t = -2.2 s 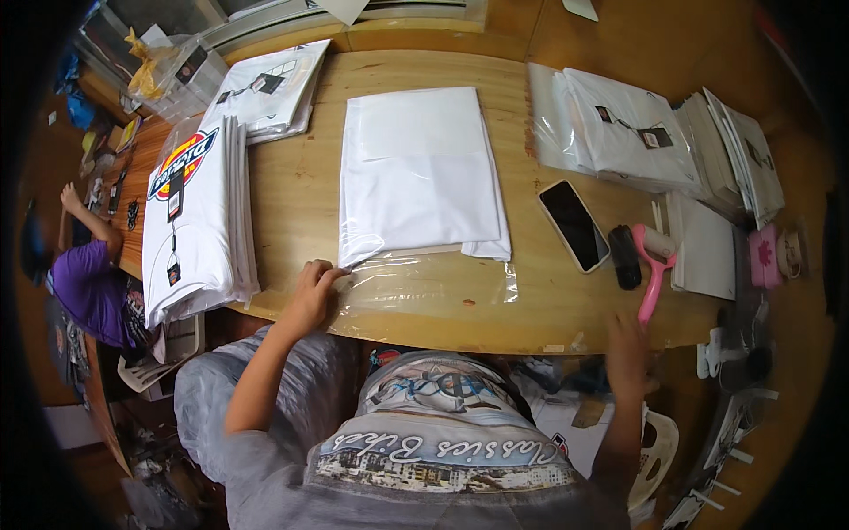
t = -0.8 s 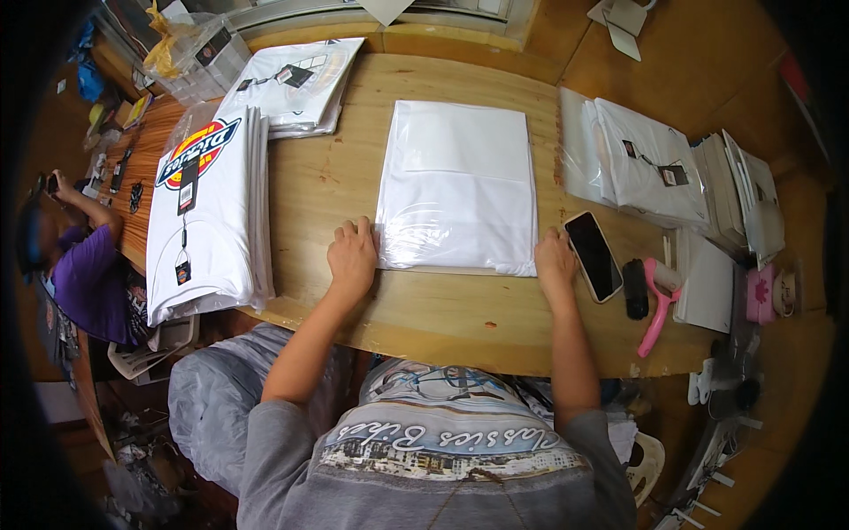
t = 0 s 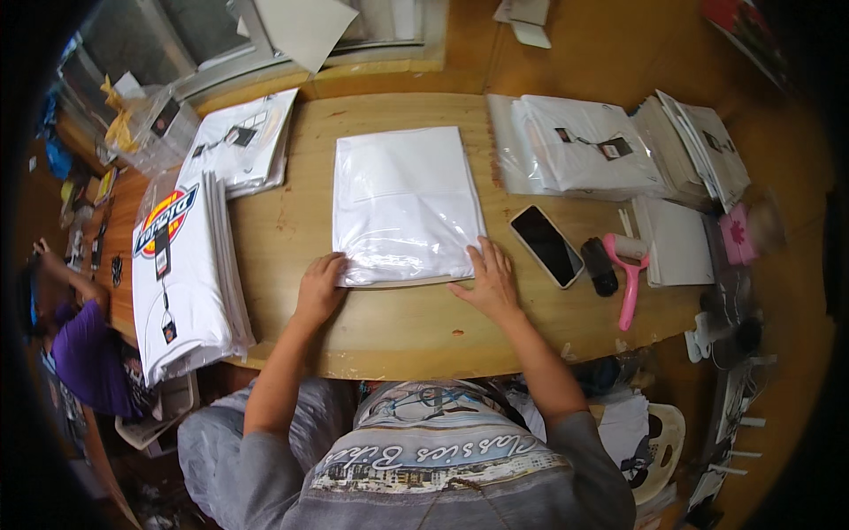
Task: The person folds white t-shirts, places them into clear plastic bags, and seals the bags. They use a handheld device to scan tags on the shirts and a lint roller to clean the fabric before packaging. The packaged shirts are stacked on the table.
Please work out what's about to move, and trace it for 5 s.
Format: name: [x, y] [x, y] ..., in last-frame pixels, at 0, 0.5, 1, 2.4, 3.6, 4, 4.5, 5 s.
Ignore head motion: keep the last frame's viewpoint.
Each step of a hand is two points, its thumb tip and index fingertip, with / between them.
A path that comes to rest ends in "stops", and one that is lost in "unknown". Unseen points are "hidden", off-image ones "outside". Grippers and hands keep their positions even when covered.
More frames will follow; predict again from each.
white t-shirt in clear bag: [406, 207] [422, 245] [416, 279] [555, 239] [623, 146] [606, 143] [593, 138] [593, 138]
clear plastic bag: hidden hidden [666, 227] [695, 242] [625, 276] [640, 268] [693, 195] [659, 111]
left hand: [339, 281]/[344, 259] [244, 203]/[244, 208] [412, 236]/[400, 212] [453, 199]/[450, 171] [589, 111]/[580, 103] [557, 133]/[541, 132] [535, 145]/[510, 131] [348, 270]/[324, 252]
right hand: [455, 281]/[473, 248] [553, 193]/[583, 165] [422, 224]/[436, 199] [633, 253]/[635, 244] [549, 323]/[549, 315] [571, 311]/[570, 301] [698, 168]/[698, 157] [632, 105]/[655, 95]

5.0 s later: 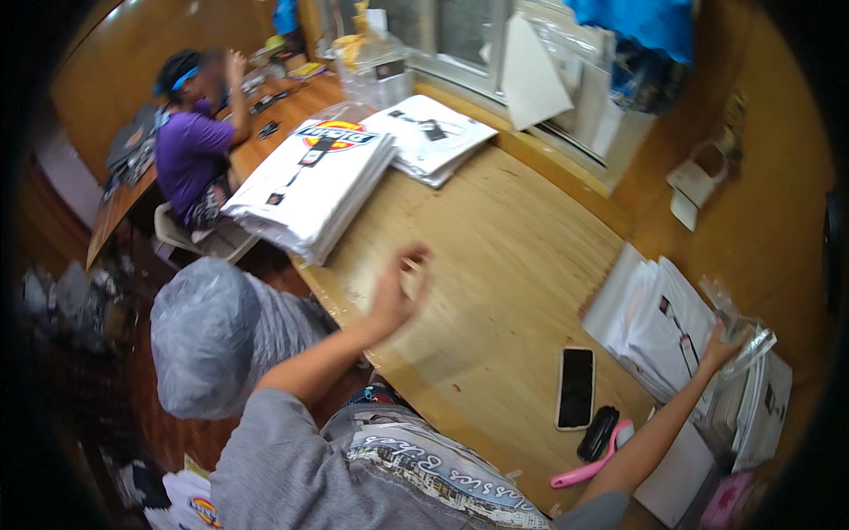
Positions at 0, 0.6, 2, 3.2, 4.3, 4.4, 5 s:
clear plastic bag: [740, 331] [723, 286] hidden hidden hidden hidden hidden
white Dickies logo t-shirt: [308, 170] [307, 179] [317, 175] [461, 326] [450, 317] stops
black handheld device: [598, 433] [598, 433] [598, 433] [608, 410] [472, 348] [471, 349] [461, 351]
left hand: [427, 274]/[423, 247] [248, 208]/[236, 206] [264, 231]/[261, 208] [447, 355]/[444, 344] [458, 357]/[455, 355] stops
right hand: [727, 318]/[750, 319] [394, 168]/[396, 164] [360, 248]/[370, 236] [597, 415]/[605, 412] [463, 354]/[471, 333] [461, 354]/[469, 336] [452, 356]/[461, 337]

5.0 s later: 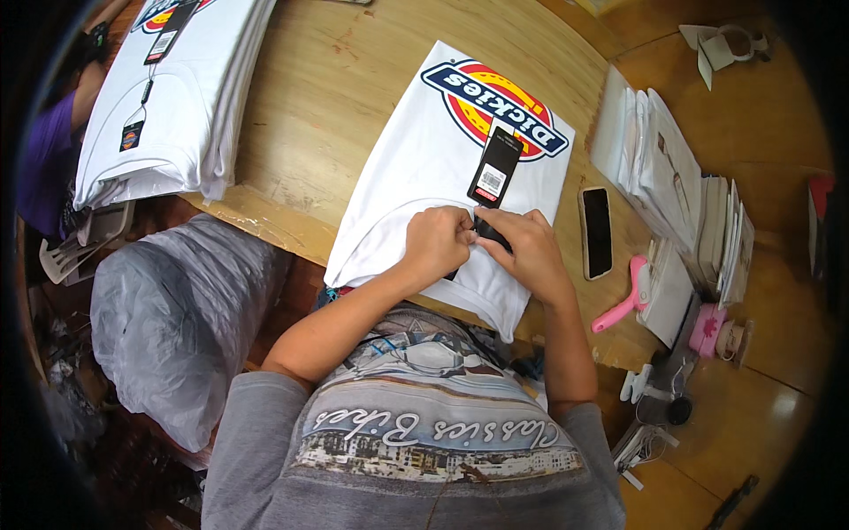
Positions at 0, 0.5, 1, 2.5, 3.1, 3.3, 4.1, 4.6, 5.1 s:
black handheld device: [492, 232] [508, 233] [508, 231] [470, 249] [473, 246] [474, 247] [567, 222] [587, 253] [590, 250]
left hand: [470, 236]/[465, 232] [476, 233]/[468, 232] [477, 229]/[470, 231] [475, 221]/[467, 224] [472, 214]/[464, 219] [472, 214]/[464, 219] [470, 217]/[462, 224] [468, 226]/[450, 216] [468, 174]/[462, 135]
right hand: [481, 241]/[483, 212] [496, 228]/[493, 201] [494, 247]/[490, 201] [482, 243]/[482, 233] [489, 245]/[487, 230] [489, 244]/[487, 229] [576, 222]/[582, 200] [588, 239]/[605, 224] [646, 296]/[648, 302]

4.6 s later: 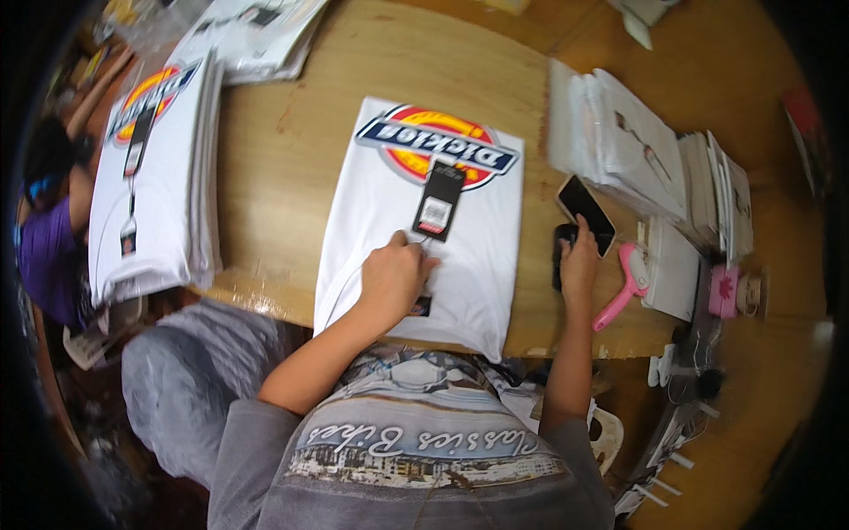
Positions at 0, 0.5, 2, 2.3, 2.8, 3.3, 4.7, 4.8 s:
translucent paper sheet: [671, 269] [677, 272] [556, 133] [433, 108] [449, 123] [440, 139] [443, 124] [440, 124]
smartphone in pale case: [586, 212] [586, 212] [586, 212] [586, 212] [586, 212] [579, 204] [447, 211] [447, 211]
left hand: [433, 264]/[415, 258] [426, 213]/[412, 178] [450, 297]/[451, 271] [412, 203]/[411, 179] [388, 192]/[396, 162] [385, 196]/[394, 163] [447, 133]/[446, 124] [445, 132]/[444, 124]
right hand: [566, 240]/[579, 221] [650, 275]/[654, 280] [475, 197]/[470, 174] [457, 242]/[444, 229] [481, 238]/[469, 216] [573, 223]/[588, 190] [472, 143]/[462, 128] [473, 142]/[464, 126]

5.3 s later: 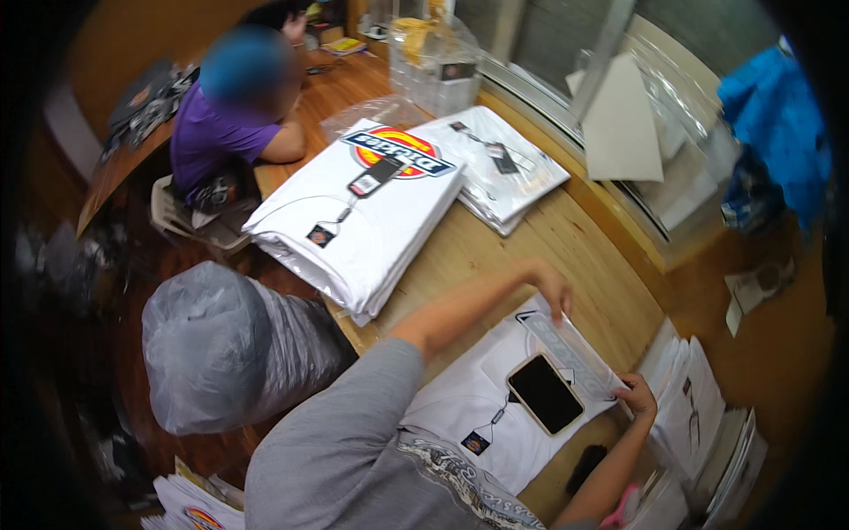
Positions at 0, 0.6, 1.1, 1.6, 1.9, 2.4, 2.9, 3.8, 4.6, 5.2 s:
translucent paper sheet: [554, 355] [552, 373] [549, 358] [546, 357] [546, 357] [541, 358] [542, 358] [542, 357] [545, 350] [545, 350]
left hand: [558, 329]/[563, 328] [511, 315]/[540, 318] [492, 342]/[498, 336] [469, 321]/[467, 314] [481, 333]/[477, 327] [484, 336]/[481, 328] [491, 338]/[499, 332] [416, 395]/[434, 358] outside outside
right hand: [613, 390]/[610, 375] [582, 424]/[589, 388] [575, 404]/[567, 394] [587, 439]/[583, 436] [570, 421]/[571, 420] [569, 415]/[576, 415] [576, 411]/[577, 404] [518, 474]/[548, 462] [661, 432]/[675, 426] [696, 384]/[695, 391]

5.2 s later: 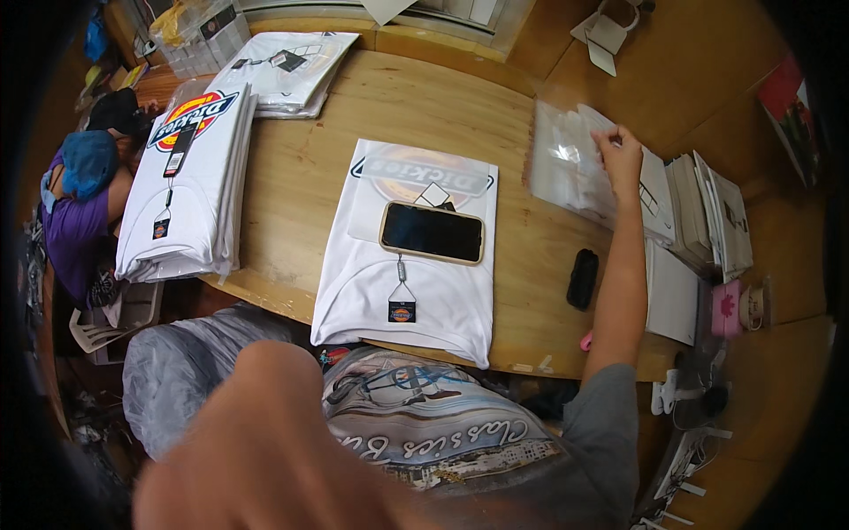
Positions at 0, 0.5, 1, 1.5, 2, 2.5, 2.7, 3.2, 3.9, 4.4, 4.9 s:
clear plastic bag: [573, 159] [475, 116] [482, 200] [469, 220] [420, 209] [444, 82] [443, 59] [415, 67] [408, 61] [430, 45] outside
left hand: outside/[509, 440] [398, 131]/[376, 126] [420, 206]/[416, 188] [392, 275]/[380, 242] [400, 279]/[382, 237] [310, 31]/[305, 20] [327, 19]/outside [482, 39]/outside outside outside outside
right hand: [595, 130]/[600, 138] [590, 72]/[590, 74] [579, 193]/[581, 198] [533, 199]/[551, 179] [463, 170]/[467, 166] [612, 66]/[601, 63] [621, 81]/[584, 53] [511, 58]/[480, 20] [576, 36]/[583, 16] [649, 34]/[625, 15] [641, 19]/[645, 4]

